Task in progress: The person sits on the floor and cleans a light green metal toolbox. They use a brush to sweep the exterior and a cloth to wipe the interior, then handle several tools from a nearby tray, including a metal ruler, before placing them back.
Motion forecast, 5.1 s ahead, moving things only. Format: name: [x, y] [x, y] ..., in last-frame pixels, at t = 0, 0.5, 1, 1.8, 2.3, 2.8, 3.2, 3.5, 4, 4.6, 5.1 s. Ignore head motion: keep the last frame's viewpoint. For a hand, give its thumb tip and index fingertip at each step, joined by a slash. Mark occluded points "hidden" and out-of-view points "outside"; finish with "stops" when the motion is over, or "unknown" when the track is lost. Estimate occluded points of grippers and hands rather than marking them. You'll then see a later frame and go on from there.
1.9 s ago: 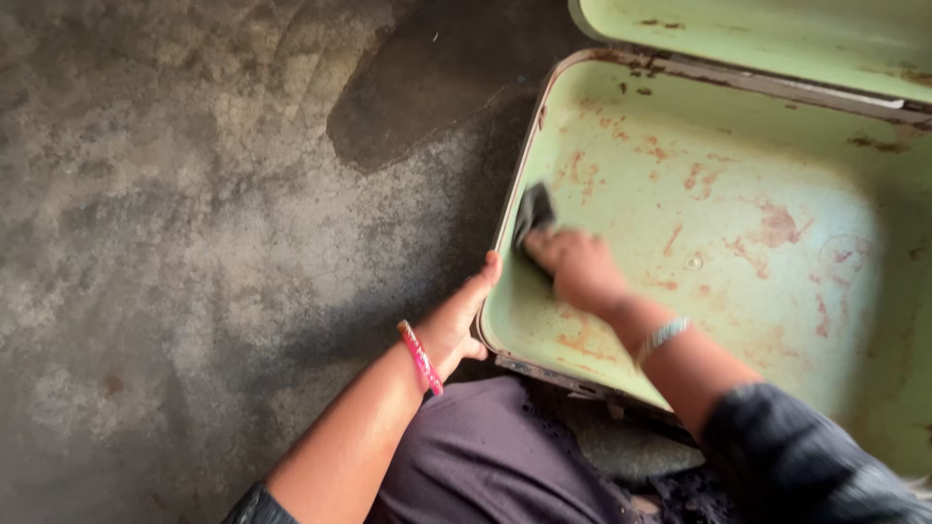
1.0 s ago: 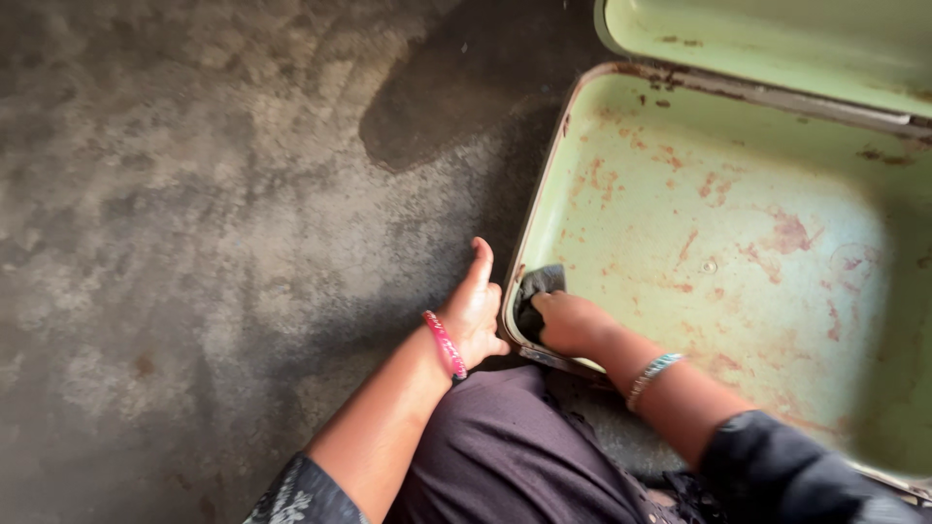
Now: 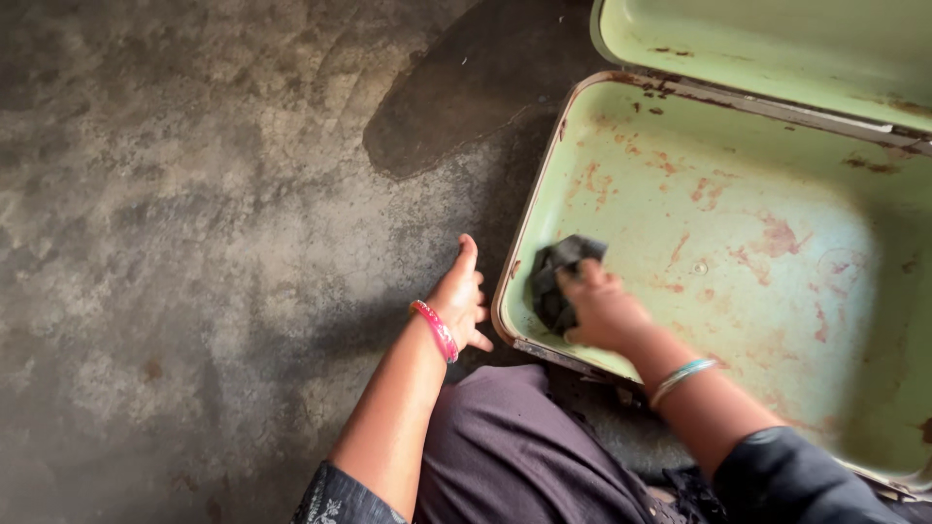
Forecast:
dark cloth: [559, 277] [544, 318] [593, 282] [692, 213] [627, 210] [799, 209] [741, 331] outside outside stops
light green metal toolbox: [728, 259] [728, 259] [728, 259] [747, 257] [773, 268] [731, 275] stops
left hand: [464, 232]/[477, 276] [464, 228]/[518, 285] [432, 232]/[453, 271] [528, 229]/[477, 214] [575, 214]/[528, 178] [608, 259]/[579, 194] [586, 274]/[561, 214] [590, 327]/[575, 267] [712, 407]/[669, 383] [691, 387]/[670, 337] [719, 371]/[696, 330]
right hand: [570, 336]/[563, 269] [538, 304]/[528, 312] [578, 276]/[584, 262] [701, 216]/[692, 212] [616, 231]/[628, 203] [793, 211]/[840, 185] [812, 369]/[755, 318] outside outside outside outside

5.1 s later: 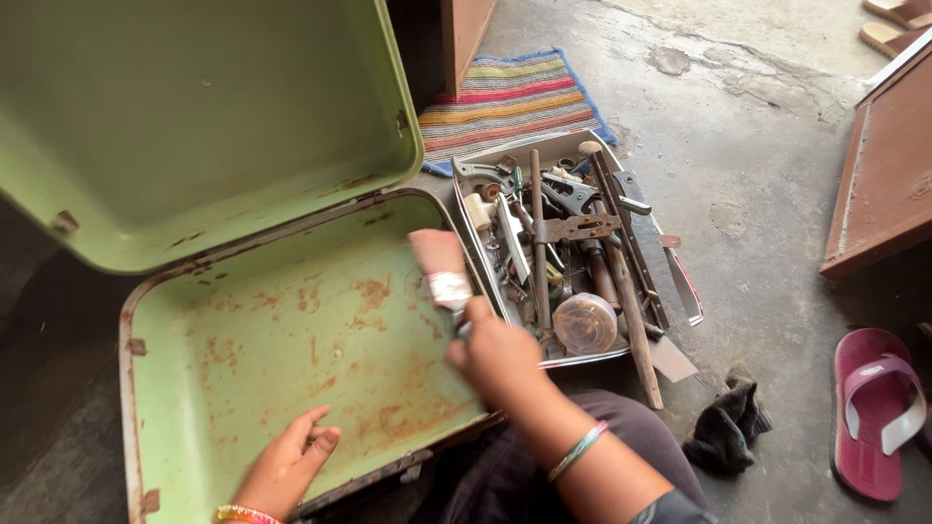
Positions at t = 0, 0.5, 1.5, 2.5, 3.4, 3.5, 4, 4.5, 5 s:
paintbrush with black handle: [449, 288] [281, 379] [328, 375] [298, 389] [311, 385] [310, 385] [295, 403] [313, 392] [346, 372]
long ruler-like metal hinge strip: [633, 250] [633, 250] [628, 280] [503, 274] [485, 281] stops
rusty slotted hasp: [578, 227] [578, 227] [576, 250] [518, 255] [481, 265] stops
silver spring clamp: [577, 195] [577, 195] [577, 195] [577, 195] [577, 195] [580, 223] [501, 239] [513, 241] [578, 212]
left hand: [334, 431]/[327, 407] [313, 393]/[320, 384] [354, 399]/[356, 387] [341, 404]/[341, 386] [344, 415]/[345, 403] [342, 416]/[343, 404] [339, 409]/[336, 399] [345, 418]/[346, 405] [380, 393]/[373, 382]
right hand: [456, 340]/[476, 313] [494, 274]/[482, 251] [509, 284]/[535, 245] [502, 270]/[491, 232] [627, 241]/[642, 237] [592, 252]/[617, 232] [503, 271]/[513, 275] [541, 262]/[539, 263] [580, 238]/[582, 229]

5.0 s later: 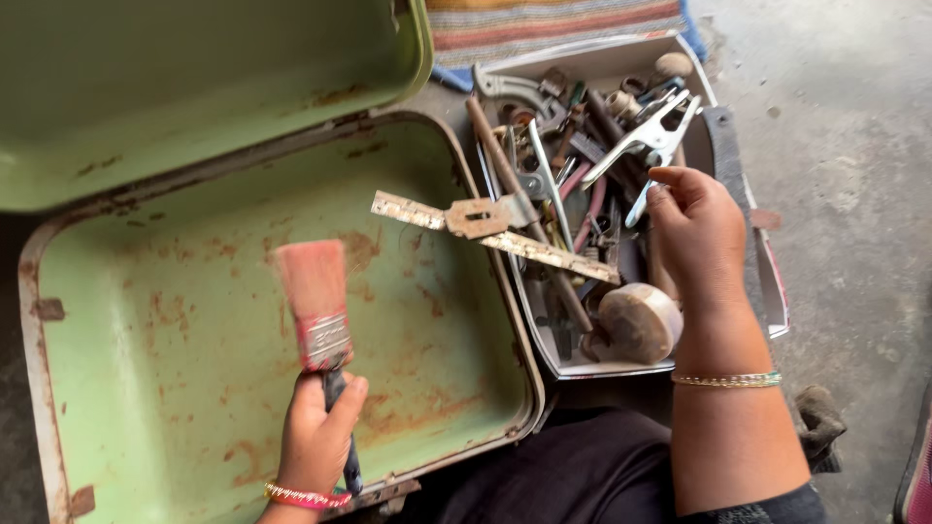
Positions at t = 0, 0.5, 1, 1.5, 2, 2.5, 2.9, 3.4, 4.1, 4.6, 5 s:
paintbrush with black handle: [323, 341] [312, 354] [339, 339] [356, 324] stops
long ruler-like metal hinge strip: [495, 237] [495, 237] [495, 237] [495, 237] [488, 201] [754, 107] hidden hidden hidden hidden hidden
rusty slotted hasp: [486, 217] [486, 217] [486, 217] [486, 217] [509, 197] [662, 163] [513, 238] [509, 228] stops
silver spring clamp: [536, 178] [536, 178] [536, 178] [536, 178] [558, 176] [631, 194] [555, 188] [574, 190] stops
round clear plastic container: [638, 323] [637, 329] [698, 240] [653, 244] stops
long flat dark blade: [740, 218] [740, 218] [740, 218] [740, 218] [740, 218] [740, 218] [740, 218] [866, 232] [866, 279] [830, 303] [830, 303]
yellow-handled screwdriver: hidden hidden hidden hidden hidden [582, 216] [590, 252] stops
brown rod-shaped tool: [524, 211] [524, 211] [524, 211] [524, 211] [513, 156] [598, 186] [553, 193] stops
left hand: [357, 387]/[350, 367] [345, 394]/[342, 368] [372, 390]/[370, 362] [448, 437]/[412, 364] [431, 429]/[398, 361] [428, 428]/[399, 364] [424, 425]/[401, 370] [771, 295]/[792, 234] [705, 273]/[699, 244] [662, 314]/[645, 265] [486, 345]/[459, 312]
right hand: [651, 195]/[655, 179] [628, 332]/[646, 293] [710, 256]/[761, 218] [538, 292]/[541, 208] [554, 243]/[589, 193] [655, 222]/[654, 201] [530, 287]/[555, 241] [760, 291]/[806, 259] [863, 317]/[872, 304] [743, 277]/[721, 268] [724, 291]/[707, 278]

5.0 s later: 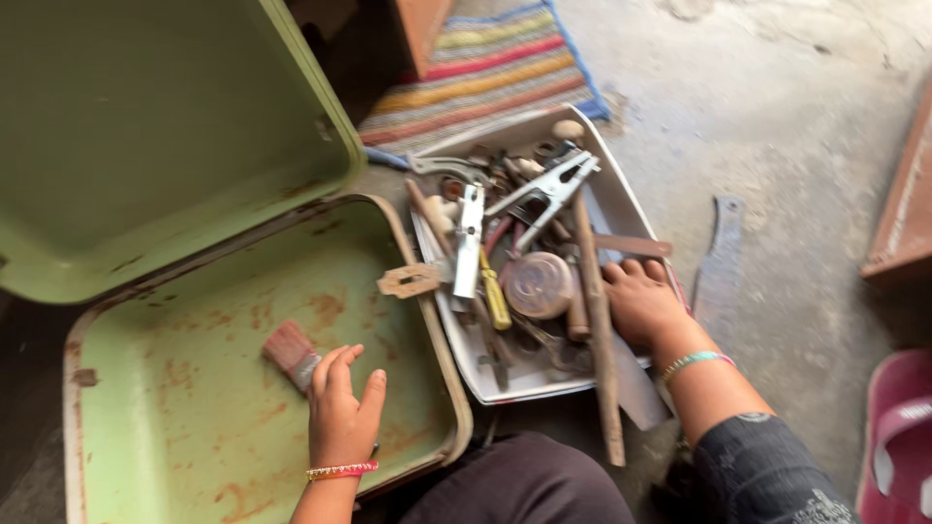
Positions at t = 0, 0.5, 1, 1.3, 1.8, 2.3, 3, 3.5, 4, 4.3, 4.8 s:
light green metal toolbox: [262, 371] [262, 371] [262, 371] [262, 371] [262, 371] [262, 371] [287, 371] [275, 344] [183, 344] [184, 357] [139, 367]
brown sandpaper roll: hidden hidden [638, 332] [329, 505] outside hidden hidden hidden hidden hidden hidden
left hand: [380, 377]/[357, 351] [356, 395]/[336, 373] [338, 409]/[324, 386] outside/[275, 499] outside outside/[293, 479] [48, 276]/outside outside outside outside [149, 390]/[142, 344]
right hand: [614, 310]/[602, 299] [625, 306]/[628, 308] [687, 359]/[702, 333] outside/[394, 516] outside [421, 426]/[429, 398] [447, 386]/[460, 351] [463, 360]/[460, 321] [337, 312]/[355, 299] [339, 319]/[350, 308] [402, 342]/[411, 334]

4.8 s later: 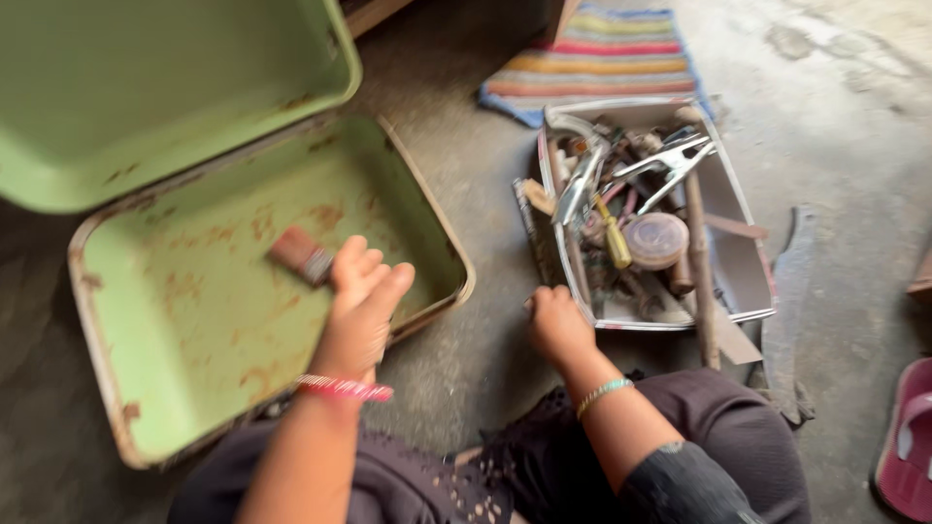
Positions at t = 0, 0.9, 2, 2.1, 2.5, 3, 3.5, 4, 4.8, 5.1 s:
long ruler-like metal hinge strip: [533, 240] [513, 289] [486, 302] [493, 307] [504, 292] [505, 263] [537, 318] [508, 232] [506, 256] [504, 258]
brown sandpaper roll: hidden [563, 322] [553, 282] [528, 310] [516, 287] [519, 288] [523, 290] [562, 210] [530, 245] [517, 248]
left hand: [401, 272]/[362, 239] [504, 305]/[494, 290] [486, 332]/[496, 330] [477, 319]/[496, 333] [467, 311]/[490, 337] [491, 344]/[499, 340] [469, 363]/[462, 363] [463, 319]/[455, 336] [463, 319]/[453, 316] [463, 321]/[457, 320]
right hand: [534, 307]/[539, 303] [540, 318]/[550, 288] [546, 300]/[558, 275] [527, 331]/[530, 299] [515, 302]/[510, 292] [498, 314]/[481, 297] [546, 307]/[520, 292] [547, 249]/[536, 225] [552, 262]/[539, 240] [536, 262]/[523, 241]

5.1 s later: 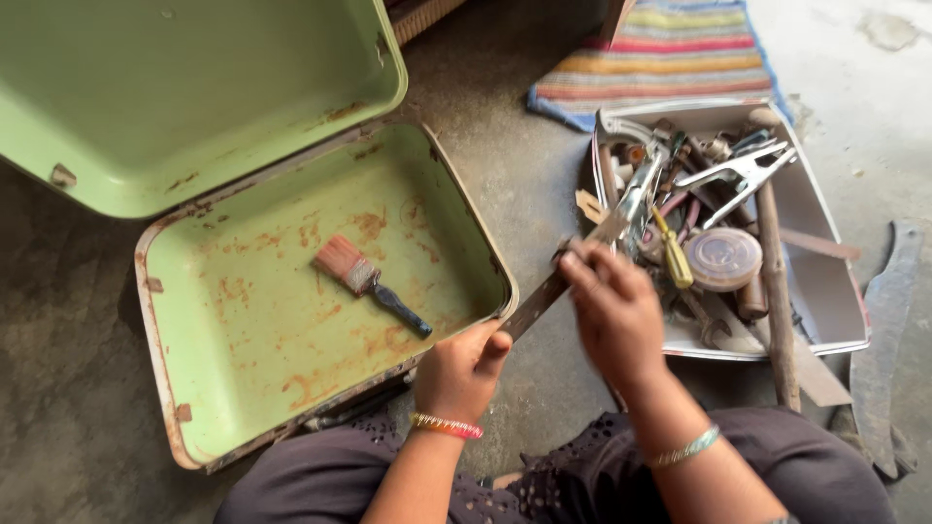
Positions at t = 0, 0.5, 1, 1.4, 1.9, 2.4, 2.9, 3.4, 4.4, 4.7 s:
paintbrush with black handle: [364, 279] [364, 279] [364, 279] [364, 279] [383, 288] [585, 177] [694, 212] stops
long ruler-like metal hinge strip: [558, 282] [563, 286] [577, 293] [567, 294] [367, 213] [442, 237] [549, 253] [577, 268] [578, 272] [580, 282]
brown sandpaper roll: [568, 255] [601, 236] [607, 251] [596, 247] [603, 257] [610, 267] [617, 276] [585, 269] [622, 226] [625, 239]
left hand: [513, 333]/[506, 328] [518, 337]/[511, 326] [532, 345]/[522, 357] [533, 337]/[522, 344] [353, 301]/[395, 284] [412, 288]/[463, 297] [492, 302]/[531, 312] [534, 317]/[528, 335] [538, 326]/[527, 336] [547, 331]/[521, 347]
right hand: [589, 268]/[574, 247] [624, 275]/[615, 255] [610, 291]/[596, 267] [604, 288]/[594, 255] [453, 328]/[453, 316] [636, 270]/[658, 264] [619, 303]/[629, 286] [606, 273]/[593, 264] [611, 255]/[601, 244] [623, 272]/[617, 246]

